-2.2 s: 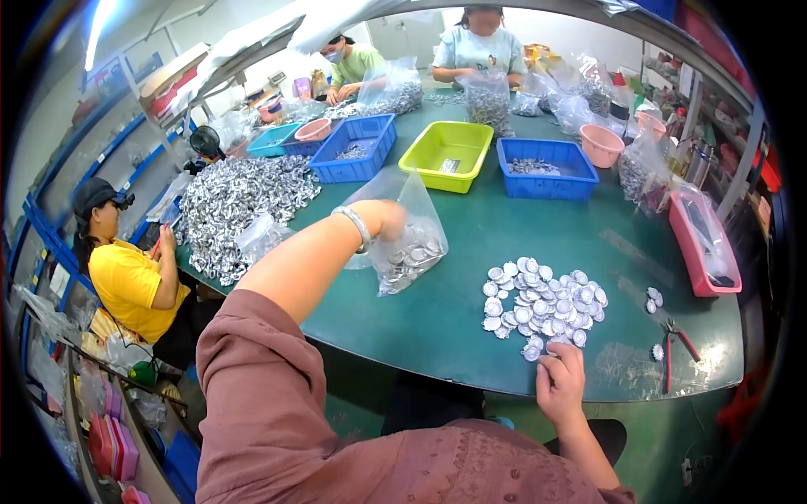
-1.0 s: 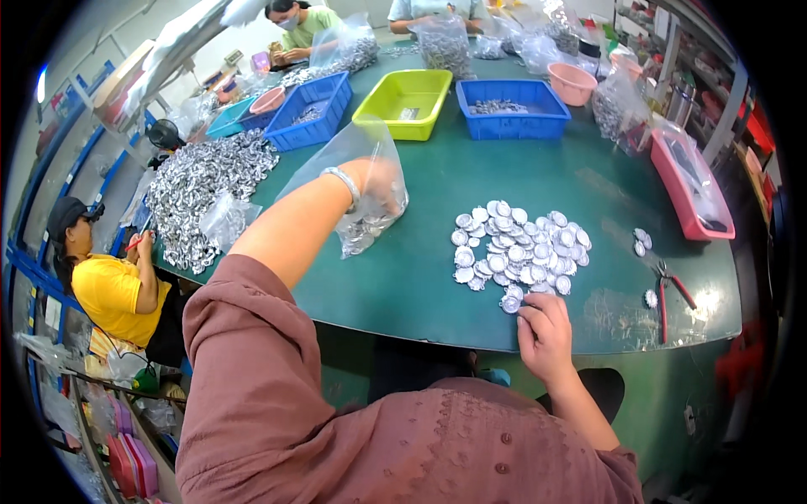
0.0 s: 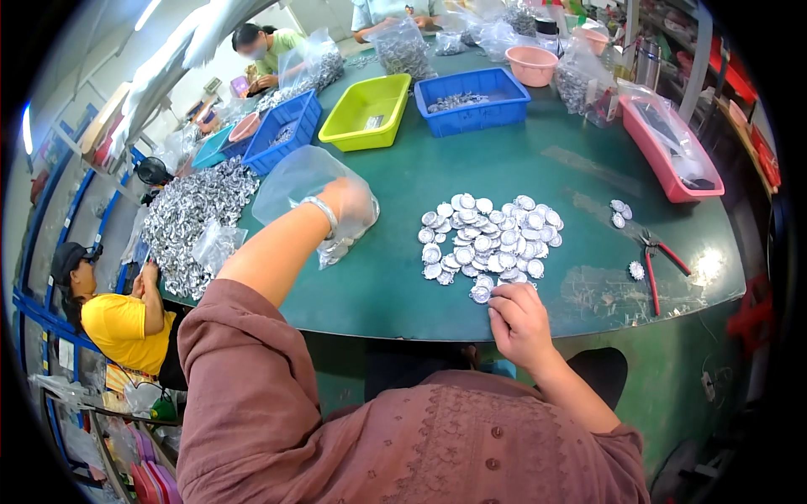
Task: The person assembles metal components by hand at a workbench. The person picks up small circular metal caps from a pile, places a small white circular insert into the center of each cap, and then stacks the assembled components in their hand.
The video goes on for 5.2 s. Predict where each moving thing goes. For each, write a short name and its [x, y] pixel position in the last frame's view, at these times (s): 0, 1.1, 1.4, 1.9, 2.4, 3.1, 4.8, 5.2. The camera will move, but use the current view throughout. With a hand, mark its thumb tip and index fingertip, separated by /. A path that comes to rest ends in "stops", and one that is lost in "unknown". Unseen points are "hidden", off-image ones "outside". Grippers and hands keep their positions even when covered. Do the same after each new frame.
handful of silver discs: hidden hidden hidden hidden hidden [336, 183] [338, 172] [302, 184]
left hand: [362, 217]/[357, 214] [349, 216]/[351, 212] [361, 215]/[357, 206] [360, 210]/[357, 203] [352, 198]/[349, 178] [336, 172]/[341, 170] [344, 151]/[344, 155] [307, 159]/[313, 162]
right hand: [496, 312]/[496, 303] [505, 417]/[473, 387] [492, 321]/[480, 309] [504, 308]/[491, 298] [506, 307]/[493, 298] [511, 309]/[497, 299] stops

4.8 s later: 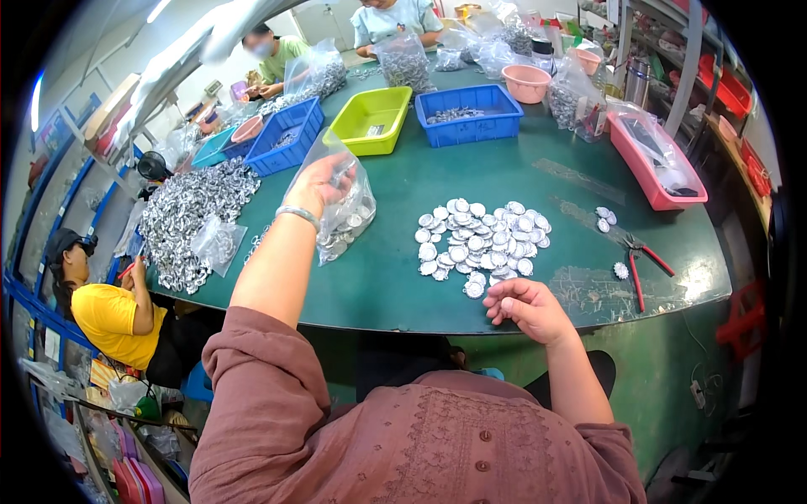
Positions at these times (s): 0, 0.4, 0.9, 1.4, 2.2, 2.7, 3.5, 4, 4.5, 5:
handful of silver discs: [340, 174] [308, 181] [401, 261] [403, 268] [392, 273] [398, 272] [396, 276] [398, 278] [401, 278] [394, 278]
left hand: [348, 154]/[348, 158] [315, 157]/[319, 161] [391, 241]/[408, 232] [379, 249]/[408, 241] [372, 252]/[402, 243] [373, 253]/[405, 240] [373, 257]/[403, 244] [377, 256]/[407, 244] [375, 256]/[409, 245] [376, 255]/[415, 245]
right hand: [505, 303]/[492, 292] [504, 303]/[491, 293] [493, 300]/[483, 288] [423, 255]/[424, 249] [422, 262]/[410, 259] [423, 282]/[415, 269] [424, 276]/[415, 268] [423, 284]/[410, 269] [427, 294]/[417, 285] [407, 291]/[399, 270]

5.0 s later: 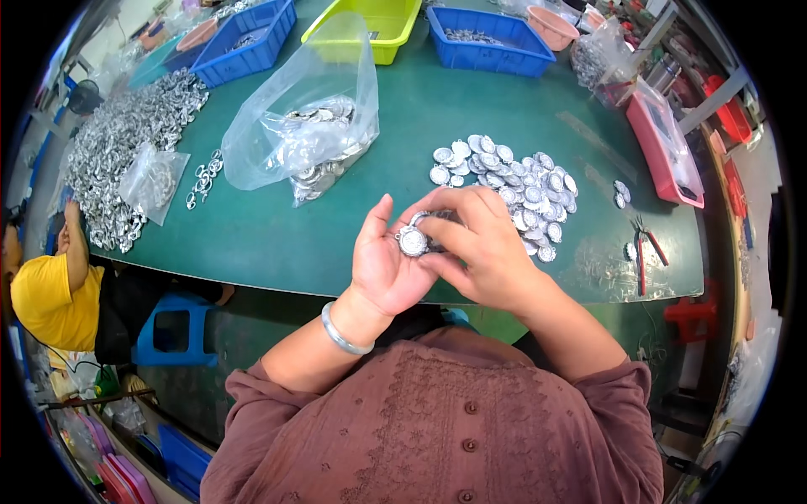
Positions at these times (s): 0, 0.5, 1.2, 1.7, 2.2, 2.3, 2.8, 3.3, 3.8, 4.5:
clear plastic bag of metal discs: [308, 117] [308, 117] [308, 117] [318, 111] [310, 88] [318, 86] [306, 83] stops
handful of silver discs: [417, 236] [428, 236] [357, 190] hidden hidden hidden hidden hidden hidden hidden
stack of silver discs: hidden hidden hidden hidden hidden hidden [442, 159] [457, 173] [489, 173] [467, 161]
round silver disc: hidden hidden hidden hidden hidden hidden hidden hidden [498, 176] [500, 147]
left hand: [387, 199]/[444, 191] [390, 195]/[448, 194] [366, 178]/[371, 143] [315, 69]/[312, 49] [240, 44]/[242, 41] [264, 20]/[267, 12] [446, 169]/[445, 145] [463, 168]/[468, 161] [481, 162]/[493, 157] [455, 160]/[468, 145]
right hand: [437, 256]/[434, 229] [452, 224]/[453, 220] [504, 242]/[503, 233] [546, 255]/[548, 247] [556, 250]/[559, 242] [556, 250]/[560, 243] [557, 252]/[560, 245] [558, 248]/[563, 239] [507, 173]/[503, 167] [512, 151]/[504, 136]

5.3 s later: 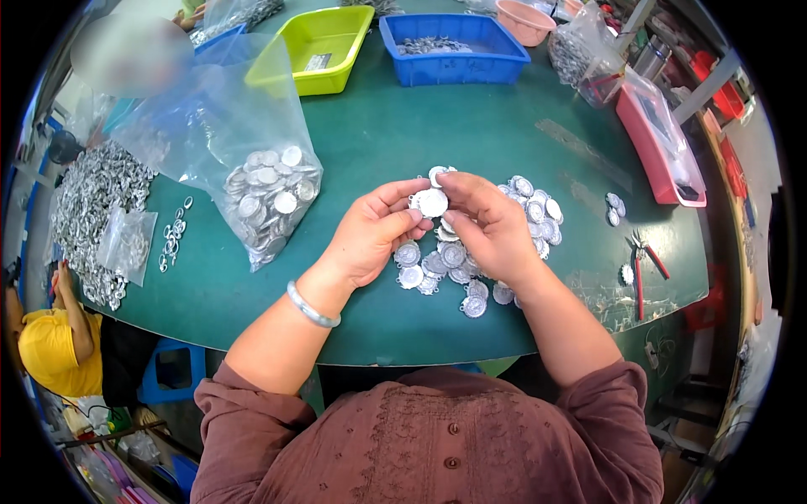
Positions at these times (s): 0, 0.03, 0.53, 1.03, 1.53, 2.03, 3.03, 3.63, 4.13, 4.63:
stack of silver discs: [427, 203] [429, 203] [423, 199] [425, 203] [411, 207] [399, 218] [407, 233] [400, 229] [392, 222] hidden
left hand: [417, 210]/[429, 185] [417, 211]/[429, 185] [424, 218]/[424, 176] [425, 223]/[430, 181] [414, 207]/[420, 188] [419, 218]/[409, 198] [420, 199]/[434, 198] [408, 192]/[430, 201] [401, 189]/[412, 187] [418, 195]/[421, 194]
right hand: [451, 217]/[442, 186] [451, 217]/[444, 184] [456, 214]/[450, 195] [464, 199]/[454, 185] [464, 196]/[455, 182] [464, 196]/[460, 185] [454, 213]/[452, 200] [477, 188]/[472, 177] [466, 179]/[466, 163] [436, 194]/[435, 184]

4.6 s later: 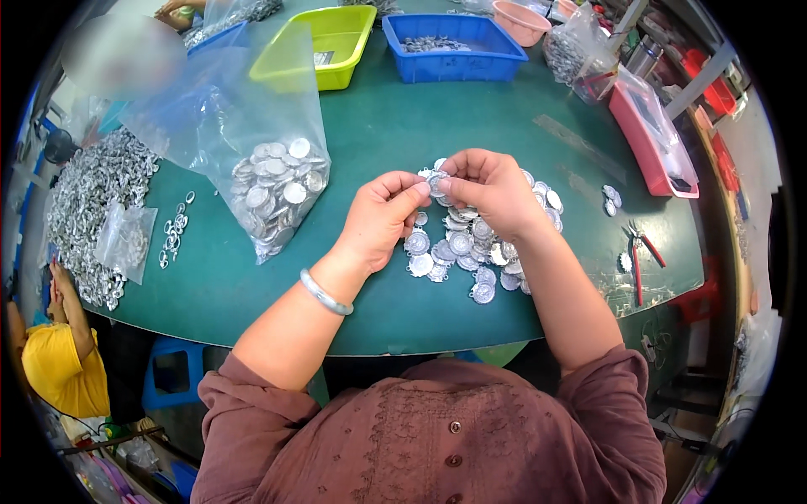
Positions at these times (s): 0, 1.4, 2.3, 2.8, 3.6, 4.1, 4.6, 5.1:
round silver disc: [438, 184] [406, 201] hidden hidden hidden hidden hidden hidden
round silver disc: hidden [446, 170] [438, 182] [427, 185] [431, 188] [425, 186] [412, 176] [409, 178]
left hand: [426, 185]/[428, 185] [403, 173]/[428, 186] [417, 183]/[424, 193] [407, 174]/[429, 175] [412, 179]/[432, 184] [407, 176]/[430, 188] [396, 178]/[412, 164] [389, 170]/[411, 161]
right hand: [444, 184]/[442, 175] [456, 175]/[448, 157] [454, 179]/[447, 174] [443, 200]/[441, 189] [449, 191]/[449, 181] [451, 187]/[448, 175] [469, 159]/[459, 146] [455, 163]/[446, 152]

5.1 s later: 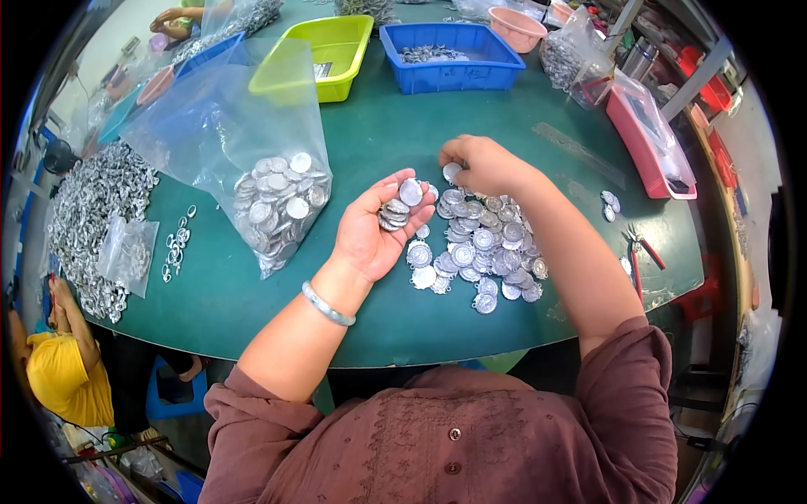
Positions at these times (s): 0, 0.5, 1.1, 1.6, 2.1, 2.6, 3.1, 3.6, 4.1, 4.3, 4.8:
stack of silver discs: [396, 212] [401, 224] [408, 224] [406, 221] [384, 206] [405, 226] [411, 229] [408, 223] [412, 224] [404, 220] [201, 41]
round silver disc: [453, 173] [439, 185] [431, 189] [424, 200] [391, 193] hidden hidden hidden hidden hidden hidden
left hand: [391, 183]/[412, 174] [408, 188]/[416, 199] [414, 187]/[425, 191] [401, 182]/[430, 186] [379, 168]/[398, 170] [412, 185]/[417, 197] [414, 186]/[428, 200] [402, 187]/[425, 195] [407, 188]/[418, 205] [406, 199]/[416, 188] [216, 46]/[233, 33]
right hand: [455, 174]/[445, 163] [449, 179]/[446, 175] [445, 200]/[443, 194] [452, 198]/[447, 189] [429, 200]/[437, 184] [443, 175]/[438, 169] [444, 204]/[440, 183] [452, 225]/[445, 189] [485, 281]/[478, 259] [477, 308]/[472, 292] [472, 306]/[469, 297]

